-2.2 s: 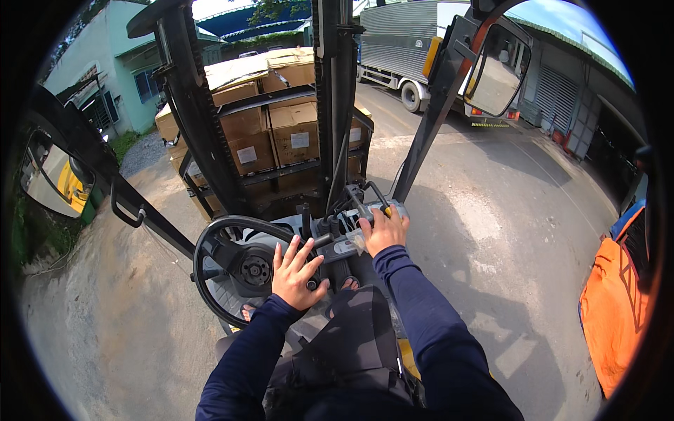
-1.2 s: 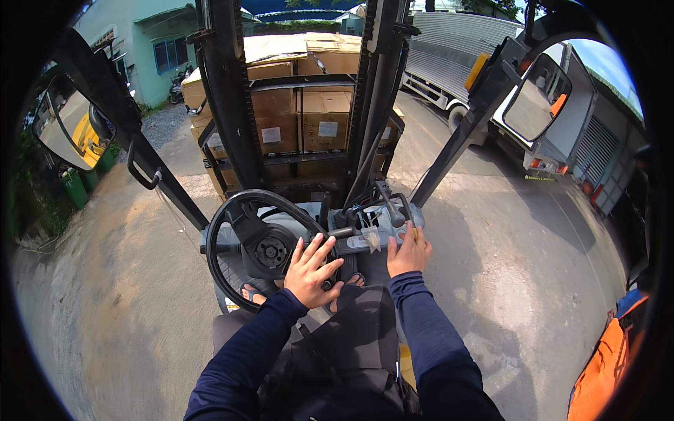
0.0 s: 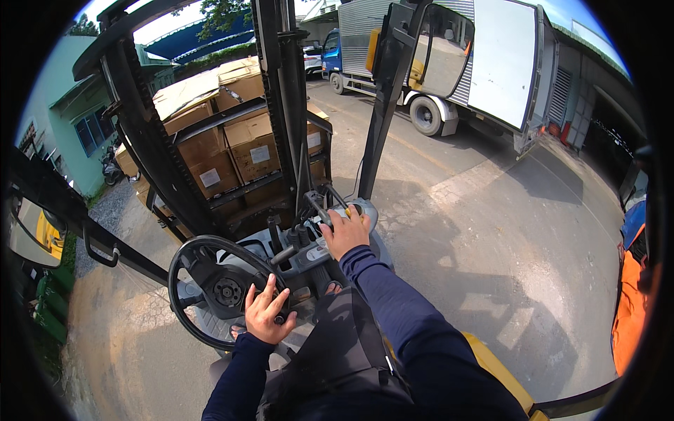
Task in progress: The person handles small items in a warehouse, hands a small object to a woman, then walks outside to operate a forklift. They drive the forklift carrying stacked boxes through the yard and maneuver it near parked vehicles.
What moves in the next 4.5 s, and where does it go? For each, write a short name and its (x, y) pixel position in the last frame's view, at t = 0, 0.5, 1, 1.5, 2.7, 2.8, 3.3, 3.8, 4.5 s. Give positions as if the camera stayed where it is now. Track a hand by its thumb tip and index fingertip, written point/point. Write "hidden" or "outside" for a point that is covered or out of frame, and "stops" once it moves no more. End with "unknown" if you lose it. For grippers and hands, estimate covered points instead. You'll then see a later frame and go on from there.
black steering wheel: (227, 293) (244, 294) (262, 280) (272, 263) (302, 271) (301, 270) (304, 260) (322, 241) (334, 220)
yellow forklift: (290, 255) (305, 253) (304, 238) (309, 223) (334, 230) (328, 228) (326, 219) (336, 201) (343, 187)
stack of cardboard boxes: (226, 149) (254, 151) (247, 154) (247, 150) (285, 155) (272, 158) (264, 158) (278, 145) (303, 126)
left hand: (290, 317)/(287, 293) (297, 311)/(296, 288) (318, 293)/(314, 273) (327, 272)/(321, 252) (340, 279)/(336, 265) (345, 276)/(341, 264) (350, 263)/(345, 255) (364, 245)/(360, 237) (364, 232)/(362, 227)
right hand: (324, 226)/(332, 211) (325, 226)/(333, 209) (334, 216)/(339, 202) (338, 202)/(343, 187) (345, 210)/(348, 194) (346, 207)/(350, 193) (343, 197)/(345, 184) (349, 183)/(351, 171) (344, 173)/(344, 163)

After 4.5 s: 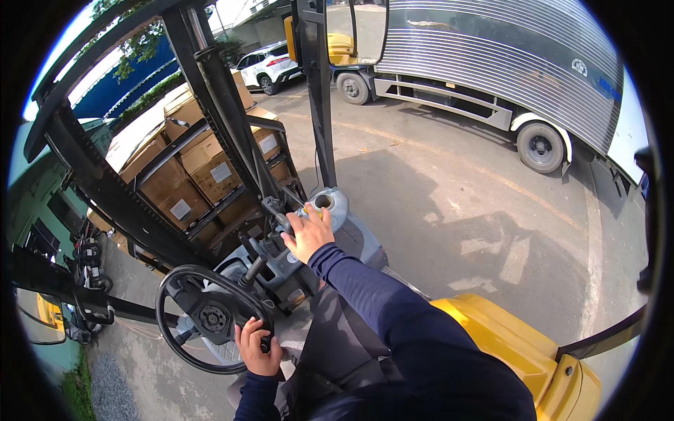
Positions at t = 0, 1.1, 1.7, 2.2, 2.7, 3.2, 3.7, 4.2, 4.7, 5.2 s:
black steering wheel: (214, 318) (228, 276) (225, 239) (249, 221) (262, 197) (262, 194) (260, 188) (249, 189) (244, 187) (239, 187)
yellow forklift: (263, 263) (259, 232) (265, 202) (279, 192) (282, 177) (269, 176) (269, 174) (264, 171) (262, 170) (255, 172)
stack of cardboard boxes: (190, 171) (175, 169) (206, 139) (225, 132) (224, 129) (210, 138) (205, 140) (204, 138) (214, 134) (207, 137)
left hand: (273, 341)/(266, 337) (309, 264)/(283, 238) (284, 248)/(260, 222) (301, 230)/(289, 211) (322, 201)/(319, 188) (309, 168)/(302, 158) (306, 159)/(299, 158) (298, 164)/(289, 164) (282, 174)/(276, 172) (277, 171)/(270, 170)
right hand: (286, 235)/(291, 216) (299, 195)/(301, 179) (285, 183)/(287, 168) (288, 177)/(288, 163) (295, 168)/(293, 157) (292, 166)/(290, 154) (290, 159)/(286, 148) (283, 157)/(280, 145) (272, 165)/(269, 151) (269, 164)/(266, 152)

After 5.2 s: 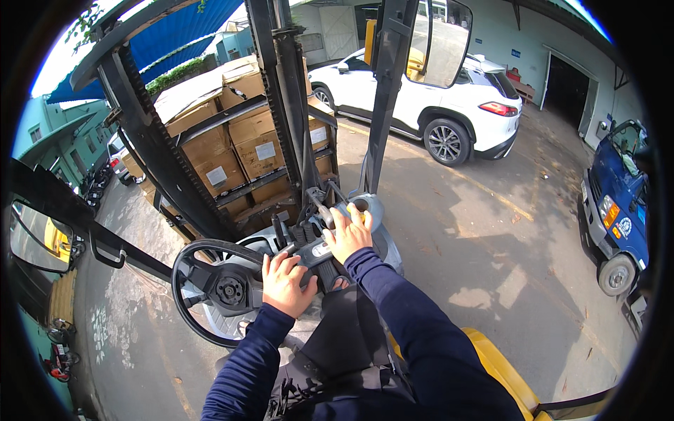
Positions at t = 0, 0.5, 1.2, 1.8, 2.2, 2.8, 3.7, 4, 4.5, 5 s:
black steering wheel: (230, 292) (224, 273) (231, 227) (239, 189) (223, 185) (195, 171) (221, 147) (221, 144) (214, 140) (205, 134)
yellow forklift: (286, 249) (277, 232) (266, 200) (263, 174) (251, 168) (234, 153) (236, 138) (235, 139) (226, 135) (218, 130)
stack of cardboard boxes: (232, 145) (212, 142) (206, 132) (200, 127) (199, 119) (206, 104) (200, 112) (196, 119) (193, 116) (190, 112)
left hand: (315, 281)/(307, 271) (309, 263)/(300, 256) (309, 216)/(298, 208) (300, 174)/(291, 169) (276, 153)/(273, 150) (238, 145)/(237, 142) (253, 123)/(251, 124) (249, 124)/(247, 125) (238, 127)/(236, 125) (222, 133)/(219, 128)
right hand: (329, 230)/(336, 207) (327, 215)/(334, 194) (321, 176)/(324, 157) (313, 146)/(314, 131) (295, 146)/(297, 131) (260, 146)/(267, 133) (265, 119)/(269, 112) (259, 115)/(264, 114) (247, 115)/(251, 114) (238, 113)/(242, 112)

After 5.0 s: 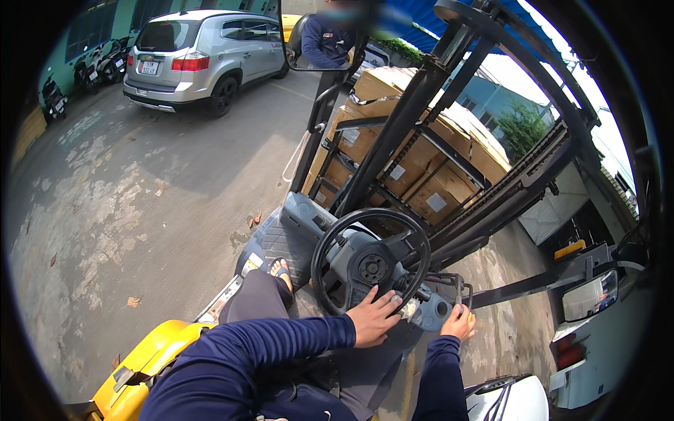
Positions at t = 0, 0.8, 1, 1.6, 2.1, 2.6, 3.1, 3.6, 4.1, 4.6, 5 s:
black steering wheel: (372, 267) (397, 189) (399, 178) (406, 154) (406, 142) (418, 142) (419, 135) (419, 131) (421, 127) stops
yellow forklift: (400, 280) (414, 203) (415, 192) (420, 167) (419, 153) (423, 152) (424, 144) (425, 140) (425, 135) (424, 132) (423, 129)
stack of cardboard boxes: (423, 160) (418, 128) (421, 121) (427, 111) (431, 109) (429, 109) (432, 105) (431, 103) stops
left hand: (383, 335)/(399, 315) (439, 226)/(444, 216) (442, 207)/(447, 198) (445, 165)/(449, 157) (442, 144)/(441, 140) (447, 139)/(445, 139) (445, 133)/(442, 132) (444, 132)/(442, 131) (444, 129)/(442, 128) stops
right hand: (456, 305)/(462, 306) (457, 222)/(460, 224) (456, 209)/(459, 211) (453, 181)/(457, 184) (450, 169)/(454, 170) (456, 165)/(459, 166) (455, 157)/(458, 158) (454, 151)/(457, 153) (453, 145)/(455, 147) (451, 141)/(453, 143) (448, 139)/(451, 141)

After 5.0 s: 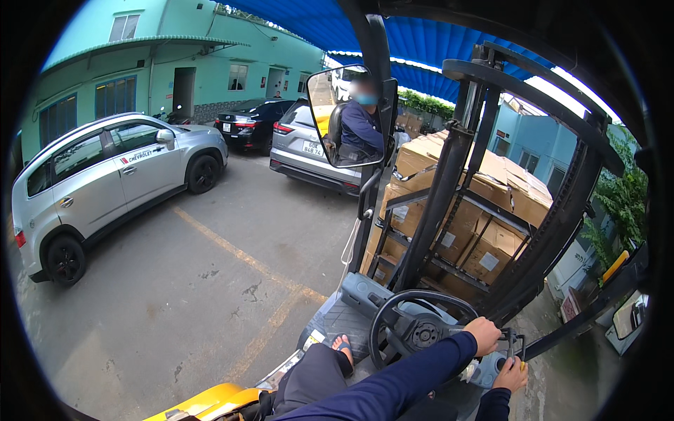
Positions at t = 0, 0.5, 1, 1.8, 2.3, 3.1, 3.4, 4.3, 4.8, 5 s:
black steering wheel: (425, 337) (428, 303) (430, 278) (438, 260) (441, 248) (468, 254) (505, 247) (495, 240) (497, 230) (497, 227)
yellow forklift: (440, 341) (444, 309) (452, 285) (449, 267) (452, 255) (497, 267) (525, 260) (502, 247) (505, 238) (507, 235)
stack of cardboard boxes: (469, 223) (469, 209) (472, 202) (464, 191) (464, 186) (512, 209) (540, 214) (502, 194) (504, 189) (505, 188)
left hand: (494, 345)/(488, 339) (486, 285)/(481, 284) (445, 234)/(440, 235) (425, 294)/(435, 285) (430, 276)/(438, 270) (484, 227)/(487, 224) (519, 237)/(520, 236) (520, 264)/(522, 261) (520, 251)/(521, 249) (521, 245)/(521, 243)
right hand: (511, 361)/(517, 361) (506, 330)/(511, 331) (502, 309)/(508, 309) (506, 290)/(511, 290) (504, 275)/(509, 275) (519, 274)/(522, 276) (538, 263)/(540, 265) (537, 256)/(538, 257) (534, 248)/(536, 249) (533, 244)/(535, 246)

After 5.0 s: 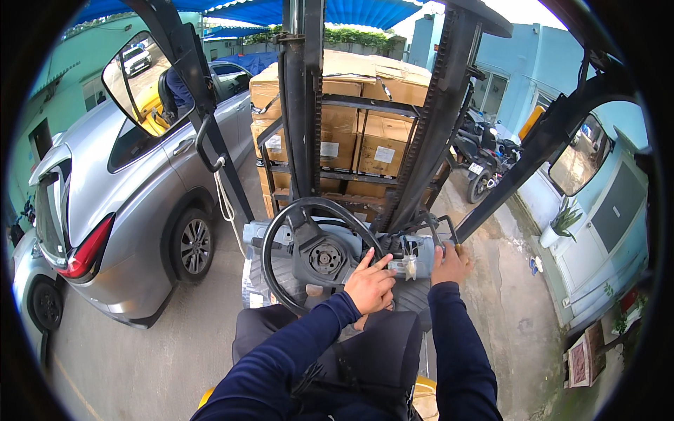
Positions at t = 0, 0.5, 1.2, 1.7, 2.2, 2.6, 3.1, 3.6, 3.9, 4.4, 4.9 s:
black steering wheel: (323, 257) (342, 218) (342, 175) (349, 156) (348, 138) (349, 129) (352, 126) (330, 128) (320, 130) (323, 139) (335, 147)
yellow forklift: (363, 250) (376, 213) (374, 177) (377, 159) (384, 147) (383, 138) (364, 134) (342, 150) (339, 152) (340, 160) (353, 165)
stack of cardboard boxes: (352, 132) (369, 112) (378, 98) (378, 91) (385, 89) (392, 89) (355, 79) (324, 94) (319, 98) (319, 104) (325, 108)
left hand: (389, 289)/(391, 283) (397, 196)/(397, 195) (372, 141)/(371, 142) (380, 133)/(381, 133) (381, 139)/(385, 137) (367, 150)/(373, 148) (334, 147)/(338, 140) (317, 130)/(316, 120) (311, 131)/(309, 123) (329, 160)/(331, 146) (347, 125)/(348, 114)
right hand: (439, 248)/(446, 244) (441, 215)/(448, 213) (427, 181)/(434, 181) (425, 165)/(432, 165) (412, 148)/(419, 149) (403, 137)/(409, 139) (422, 137)/(428, 136) (414, 136)/(422, 138) (410, 136)/(419, 138) (401, 142)/(413, 140) (417, 142)/(424, 147)

